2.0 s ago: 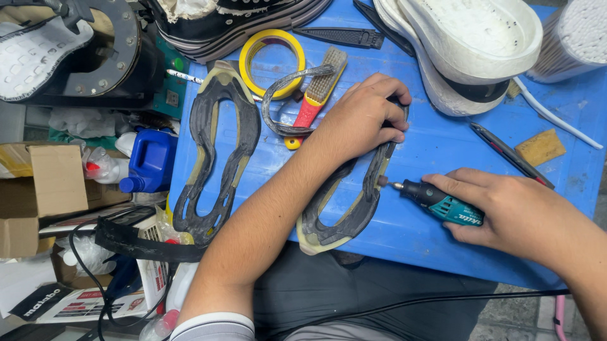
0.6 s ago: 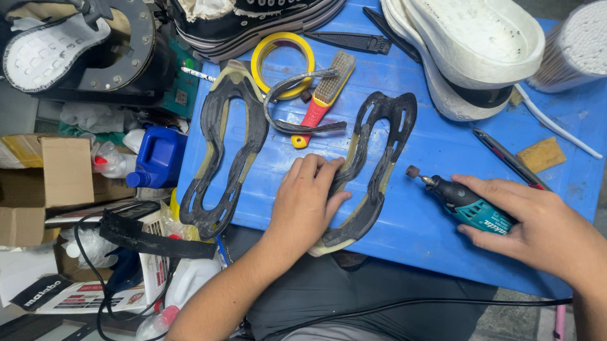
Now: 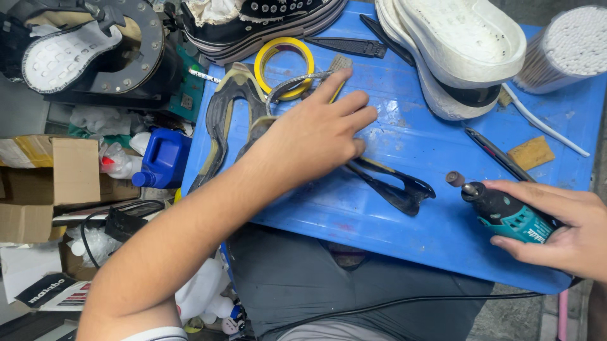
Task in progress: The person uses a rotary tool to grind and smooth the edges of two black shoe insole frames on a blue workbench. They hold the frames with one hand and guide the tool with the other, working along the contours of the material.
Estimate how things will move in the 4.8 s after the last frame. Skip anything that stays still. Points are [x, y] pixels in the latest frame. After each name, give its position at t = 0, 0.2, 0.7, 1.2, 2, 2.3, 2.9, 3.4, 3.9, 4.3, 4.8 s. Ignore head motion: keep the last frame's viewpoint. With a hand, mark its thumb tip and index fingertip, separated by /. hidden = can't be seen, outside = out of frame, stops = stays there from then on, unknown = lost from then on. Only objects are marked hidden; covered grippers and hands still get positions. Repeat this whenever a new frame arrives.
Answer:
teal and black rotary tool: [507, 215] [508, 217] [502, 212] [494, 218] [453, 221] [452, 222] [453, 222] [440, 214] [422, 209] stops
black insole frame: [356, 166] [362, 164] [356, 174] [361, 120] [376, 134] [379, 131] [383, 130] [374, 121] [373, 117] stops
left hand: [344, 149]/[344, 145] [354, 154]/[351, 140] [368, 160]/[372, 158] [388, 153]/[379, 149] [386, 175]/[360, 170] [397, 172]/[367, 160] [399, 174]/[376, 155] [373, 159]/[361, 154] stops
right hand: [498, 243]/[485, 185] [498, 245]/[489, 188] [496, 242]/[486, 183] [488, 248]/[474, 192] [462, 248]/[437, 197] [461, 249]/[435, 198] [461, 249]/[436, 195] [443, 240]/[419, 187] [432, 235]/[404, 182] [433, 240]/[400, 189] [433, 239]/[405, 187]

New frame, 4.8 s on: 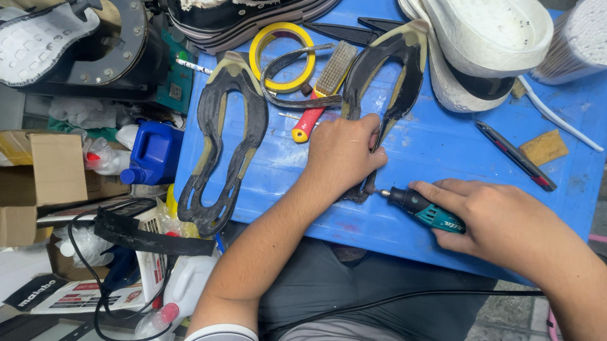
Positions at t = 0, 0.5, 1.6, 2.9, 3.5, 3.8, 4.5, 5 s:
teal and black rotary tool: [425, 209] [425, 206] [416, 218] [411, 219] [469, 218] [484, 217] [467, 214] [467, 216]
black insole frame: [377, 108] [378, 108] [377, 109] [378, 112] [383, 120] [391, 110] [388, 105] [389, 102]
left hand: [381, 152]/[368, 145] [381, 152]/[368, 146] [380, 152]/[367, 145] [380, 165]/[366, 148] [359, 201]/[383, 177] [397, 187]/[397, 172] [403, 166]/[413, 159] [405, 165]/[414, 156]
right hand: [440, 237]/[411, 183] [442, 236]/[418, 182] [432, 244]/[402, 193] [423, 243]/[398, 195] [463, 243]/[459, 187] [472, 241]/[475, 184] [463, 237]/[461, 179] [460, 241]/[461, 180]

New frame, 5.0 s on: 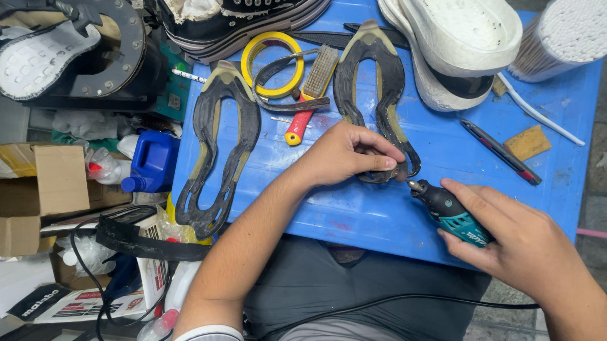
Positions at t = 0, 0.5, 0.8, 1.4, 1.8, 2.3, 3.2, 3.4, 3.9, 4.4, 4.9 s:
teal and black rotary tool: [453, 214] [449, 219] [454, 215] [451, 217] [448, 219] [460, 220] [452, 201] [451, 200] [447, 204] [443, 210] [441, 213]
left hand: [392, 166]/[401, 157] [392, 165]/[400, 156] [392, 165]/[402, 156] [393, 165]/[401, 155] [393, 165]/[400, 156] [392, 167]/[400, 157] [371, 173]/[376, 163] [372, 174]/[371, 166] [371, 173]/[371, 166] [370, 174]/[368, 166] [368, 171]/[356, 160]
right hand: [448, 239]/[446, 179] [444, 243]/[442, 186] [447, 241]/[447, 183] [443, 241]/[445, 184] [442, 245]/[442, 187] [450, 247]/[453, 188] [451, 226]/[445, 175] [449, 224]/[443, 175] [449, 227]/[439, 177] [448, 234]/[433, 183] [446, 238]/[431, 187]

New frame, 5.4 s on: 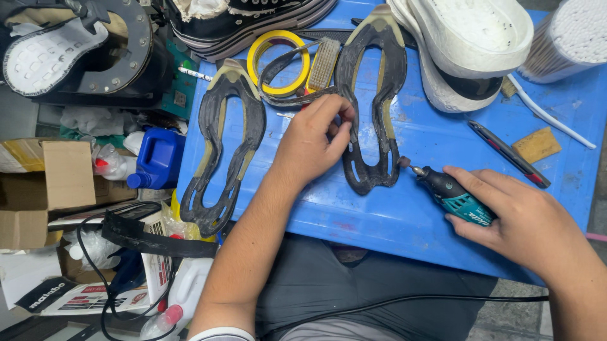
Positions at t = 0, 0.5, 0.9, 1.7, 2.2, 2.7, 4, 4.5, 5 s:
teal and black rotary tool: [457, 197] [452, 196] [431, 201] [432, 209] [419, 207] [407, 196] [402, 186] [407, 213] [413, 212]
left hand: [347, 127]/[348, 117] [361, 130]/[347, 120] [366, 145]/[350, 128] [367, 143]/[350, 131] [367, 145]/[349, 133] [366, 142]/[352, 135] [363, 135]/[357, 130] stops
right hand: [455, 223]/[450, 168] [450, 223]/[440, 168] [439, 228]/[421, 176] [442, 236]/[422, 181] [430, 233]/[409, 184] [420, 226]/[401, 175] [415, 214]/[399, 165] [420, 240]/[399, 190] [425, 238]/[407, 188]

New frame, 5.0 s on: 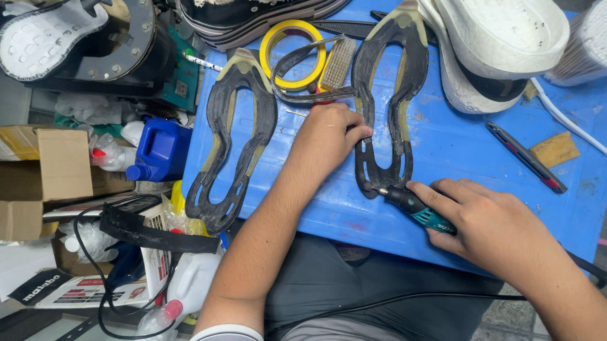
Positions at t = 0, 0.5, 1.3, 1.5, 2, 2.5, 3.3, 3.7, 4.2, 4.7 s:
teal and black rotary tool: [420, 210] [436, 210] [444, 211] [442, 205] [445, 211] [446, 202] [462, 182] [449, 185] [427, 191] [422, 194]
black insole frame: [387, 99] [388, 100] [386, 100] [387, 100] [389, 102] [386, 100] [388, 101] [380, 134] [376, 143] [373, 148]
left hand: [372, 132]/[365, 124] [371, 133]/[365, 125] [371, 132]/[363, 125] [371, 133]/[363, 126] [373, 136]/[362, 129] [369, 134]/[358, 127] [382, 143]/[375, 110] [341, 185]/[355, 162] [359, 160]/[348, 154] [368, 158]/[348, 153]
right hand: [432, 237]/[415, 187] [444, 236]/[430, 184] [455, 238]/[442, 187] [453, 234]/[440, 183] [454, 235]/[442, 184] [453, 229]/[441, 178] [458, 208]/[453, 153] [447, 210]/[442, 157] [430, 217]/[414, 164] [428, 223]/[409, 171]

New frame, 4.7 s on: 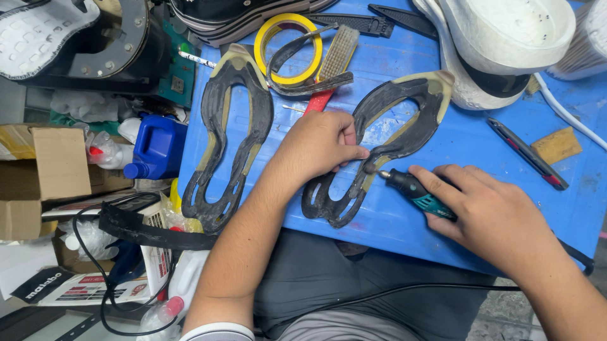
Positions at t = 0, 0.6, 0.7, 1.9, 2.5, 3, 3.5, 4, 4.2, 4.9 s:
teal and black rotary tool: [422, 194] [414, 211] [415, 207] [412, 203] [418, 211] [423, 208] [420, 209] [452, 203] [473, 193] [474, 189]
black insole frame: [373, 147] [374, 147] [373, 147] [374, 146] [373, 145] [373, 145] [373, 147] [371, 149] [368, 161] [364, 170]
left hand: [367, 157]/[347, 152] [369, 151]/[347, 151] [370, 149]/[348, 151] [369, 145]/[349, 148] [368, 146]/[348, 148] [368, 146]/[348, 148] [369, 146]/[350, 148] [360, 155]/[349, 144] [350, 167]/[346, 153] [358, 146]/[363, 100]
right hand: [428, 223]/[410, 171] [426, 235]/[400, 184] [428, 233]/[405, 183] [420, 229]/[399, 177] [429, 235]/[405, 185] [441, 238]/[418, 183] [438, 238]/[413, 186] [448, 230]/[434, 175] [463, 221]/[456, 164] [460, 223]/[456, 165]

